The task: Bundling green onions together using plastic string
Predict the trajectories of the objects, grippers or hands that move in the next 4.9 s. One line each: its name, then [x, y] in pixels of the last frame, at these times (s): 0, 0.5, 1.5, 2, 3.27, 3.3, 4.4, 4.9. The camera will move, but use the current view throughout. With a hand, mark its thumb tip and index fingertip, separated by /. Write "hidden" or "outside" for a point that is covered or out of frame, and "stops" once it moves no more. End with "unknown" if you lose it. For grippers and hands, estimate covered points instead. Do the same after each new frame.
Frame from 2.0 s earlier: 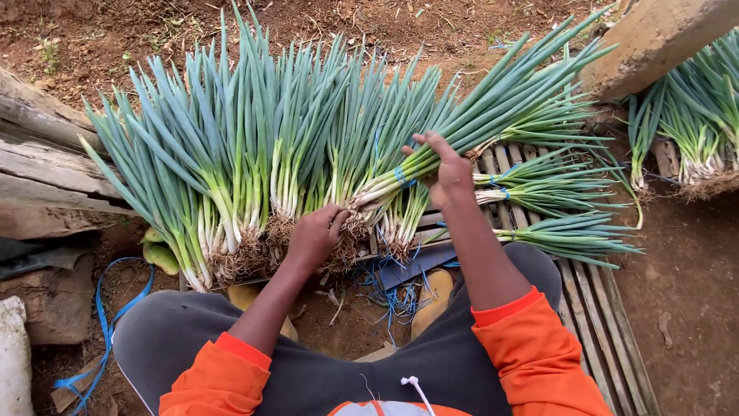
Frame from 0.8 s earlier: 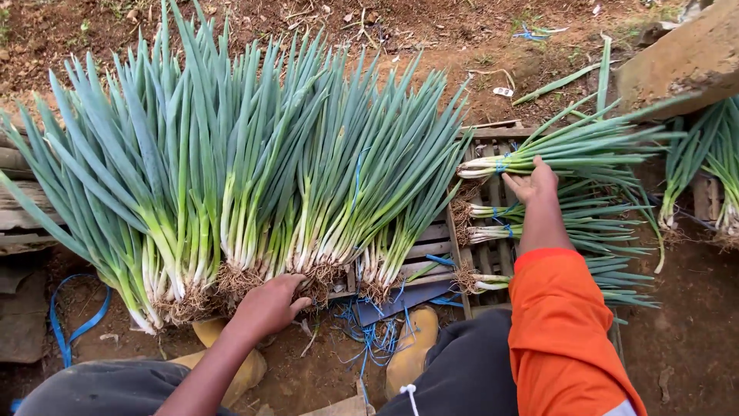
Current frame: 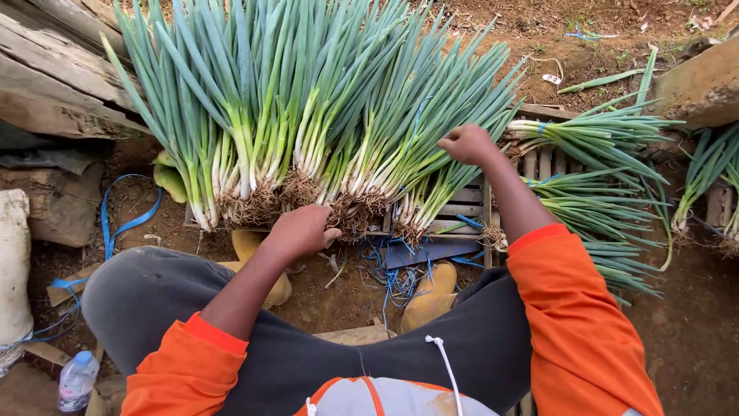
bunch of green onions: [326, 104] [326, 104] [326, 104] [326, 104] [326, 104] [326, 104] [348, 105] [395, 114]
short blue plastic string: [419, 113] [419, 113] [419, 113] hidden [381, 138] [388, 137] [416, 134] [410, 154]
left hand: [338, 235]/[328, 218] [338, 235]/[330, 215] [341, 226]/[328, 211] [362, 215]/[359, 190] [379, 190]/[384, 200] [382, 190]/[385, 199] [360, 184]/[326, 158] [386, 207]/[378, 170]
right hand: [433, 146]/[438, 144] [409, 183]/[410, 184] [406, 177]/[405, 179] [369, 211]/[370, 217] [389, 167]/[380, 173] [392, 164]/[383, 172] [410, 152]/[403, 152] [395, 153]/[396, 167]

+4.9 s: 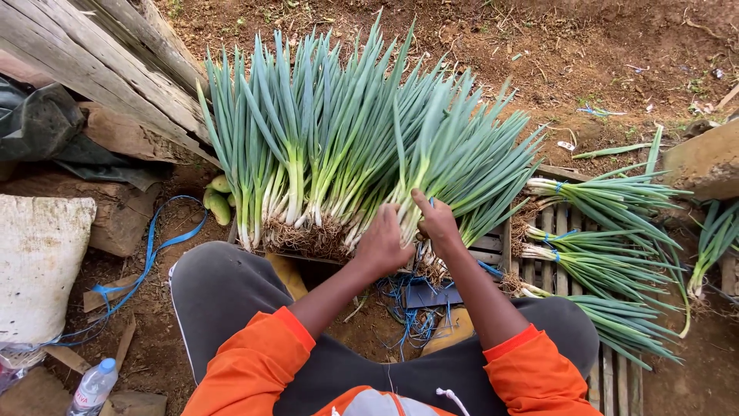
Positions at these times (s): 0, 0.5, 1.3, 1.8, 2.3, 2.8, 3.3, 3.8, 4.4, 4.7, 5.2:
bunch of green onions: [423, 168] [431, 173] [342, 157] [367, 170] [371, 171] [372, 178] [382, 184] [388, 185] [386, 186] [385, 185] [379, 181]
short blue plastic string: [432, 200] [441, 201] [402, 187] [446, 187] [452, 179] [406, 173] hidden hidden hidden hidden hidden
left hand: [403, 248]/[399, 211] [420, 214]/[386, 189] [378, 179]/[368, 177] [388, 196]/[389, 188] [392, 193]/[389, 194] [393, 193]/[395, 198] [406, 201]/[413, 196] [409, 211]/[405, 207] [407, 212]/[402, 209] [405, 212]/[401, 208] [407, 203]/[394, 207]
right hand: [417, 195]/[416, 207] [423, 199]/[432, 203] [402, 210]/[396, 206] [441, 188]/[428, 192] [432, 193]/[416, 193] [422, 207]/[420, 209] [405, 230]/[396, 227] [407, 235]/[395, 225] [404, 230]/[396, 225] [407, 233]/[400, 230] [403, 220]/[398, 218]

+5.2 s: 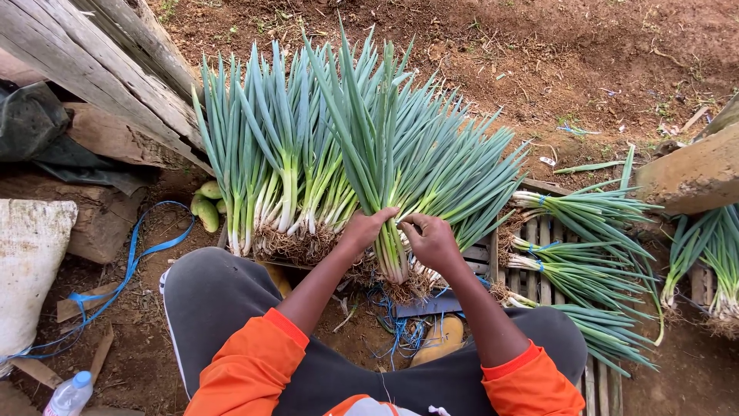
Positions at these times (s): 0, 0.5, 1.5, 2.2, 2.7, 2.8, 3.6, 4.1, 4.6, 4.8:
bunch of green onions: [375, 191] [380, 190] [358, 185] [351, 181] [367, 177] [370, 181] [384, 183] [382, 190] [381, 197] [382, 196]
short blue plastic string: hidden hidden [384, 224] [388, 210] [383, 211] [379, 209] [389, 226] stops
left hand: [404, 213]/[390, 217] [403, 207]/[390, 214] [385, 192]/[382, 210] [373, 183]/[388, 222] [369, 175]/[399, 200] [364, 176]/[395, 202] [409, 205]/[397, 204] [400, 213]/[374, 228] [396, 226]/[373, 240] [399, 222]/[376, 238]
right hand: [400, 228]/[394, 227] [403, 222]/[398, 222] [389, 229]/[380, 226] [378, 243]/[372, 235] [388, 237]/[384, 227] [397, 237]/[398, 229] [399, 233]/[390, 230] [391, 230]/[383, 226] [398, 231]/[392, 231] [398, 231]/[393, 230]

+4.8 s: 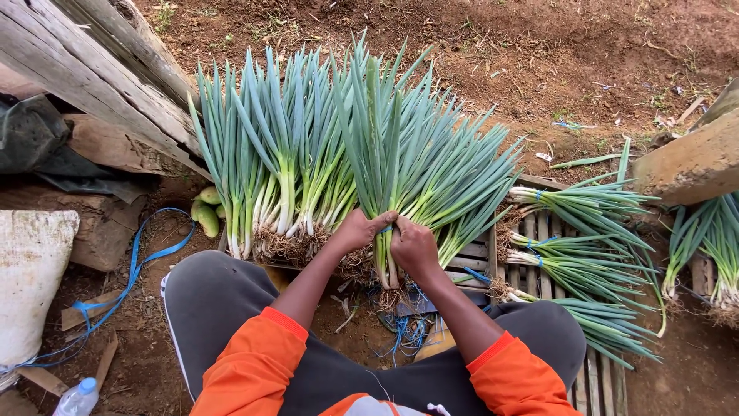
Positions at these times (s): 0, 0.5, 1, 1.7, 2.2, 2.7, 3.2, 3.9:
bunch of green onions: [380, 194] [377, 194] [378, 194] [396, 188] stops
left hand: [397, 219]/[376, 236] [393, 216]/[370, 235] [386, 213]/[372, 237] [386, 210]/[376, 198] [382, 214]/[381, 209] [386, 219]/[386, 210] [389, 215]/[388, 207] [395, 211]/[392, 204]
right hand: [397, 229]/[392, 227] [394, 229]/[392, 230] [386, 223]/[385, 224] [395, 209]/[395, 214] [386, 213]/[386, 217] [391, 213]/[388, 217] [386, 223]/[381, 224] [386, 225]/[380, 227]

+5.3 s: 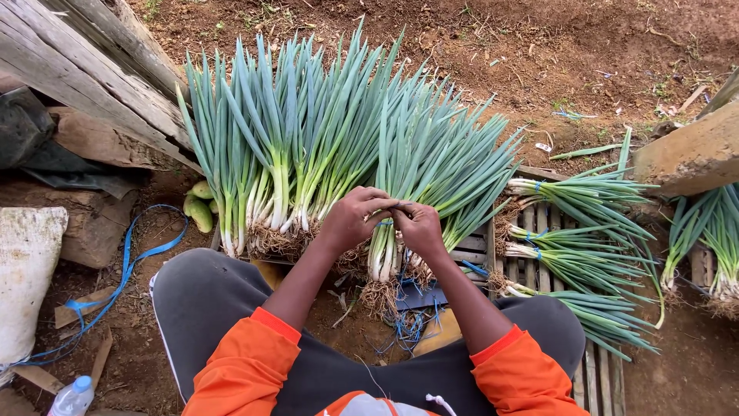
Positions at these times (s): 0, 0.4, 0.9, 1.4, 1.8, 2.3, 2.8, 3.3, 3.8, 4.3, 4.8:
short blue plastic string: [385, 223] [385, 223] [387, 217] [394, 205] [393, 204] [395, 205] [395, 207] [398, 212] [397, 207] stops
left hand: [390, 213]/[394, 205] [386, 209]/[386, 208] [382, 204]/[380, 205] [388, 209]/[385, 203] [394, 213]/[392, 203] [392, 212]/[389, 212] [392, 213]/[388, 219] [394, 215]/[387, 216] [391, 204]/[386, 206] [388, 196]/[382, 199] [387, 194]/[382, 198]
right hand: [392, 207]/[385, 209] [390, 209]/[385, 209] [393, 202]/[389, 203] [395, 203]/[391, 205] [396, 203]/[391, 203] [396, 204]/[391, 207] [398, 203]/[395, 206] [402, 210]/[405, 189] [403, 205]/[407, 194] [396, 206]/[397, 203] [407, 197]/[406, 205]

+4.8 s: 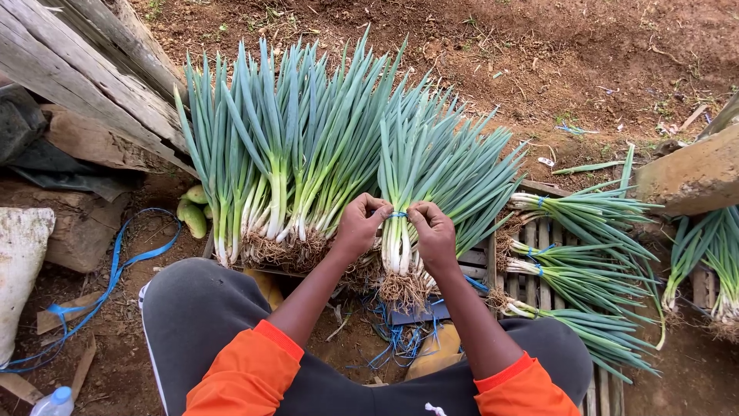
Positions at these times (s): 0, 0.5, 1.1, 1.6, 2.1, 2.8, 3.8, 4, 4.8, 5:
bunch of green onions: [401, 185] [402, 188] [401, 191] [399, 188] [393, 190] [391, 191] [393, 198] [394, 201] [400, 200] [400, 202]
short blue plastic string: [397, 215] [397, 216] [395, 217] [393, 213] [387, 217] [382, 221] [379, 225] [381, 228] [384, 228] [387, 230]
left hand: [390, 207]/[385, 210] [380, 205]/[376, 211] [368, 200]/[361, 202] [386, 211]/[378, 209] [381, 212]/[370, 214] [372, 214]/[370, 214] [373, 217]/[372, 219] [374, 219]/[374, 221] [378, 218]/[377, 220] [382, 221]/[380, 221]
right hand: [411, 210]/[409, 218] [419, 214]/[418, 218] [418, 223]/[420, 227] [412, 221]/[410, 225] [403, 226]/[400, 230] [400, 229]/[395, 233] [391, 234]/[390, 229] [395, 235]/[392, 235] [394, 226]/[392, 219] [394, 227]/[396, 221]

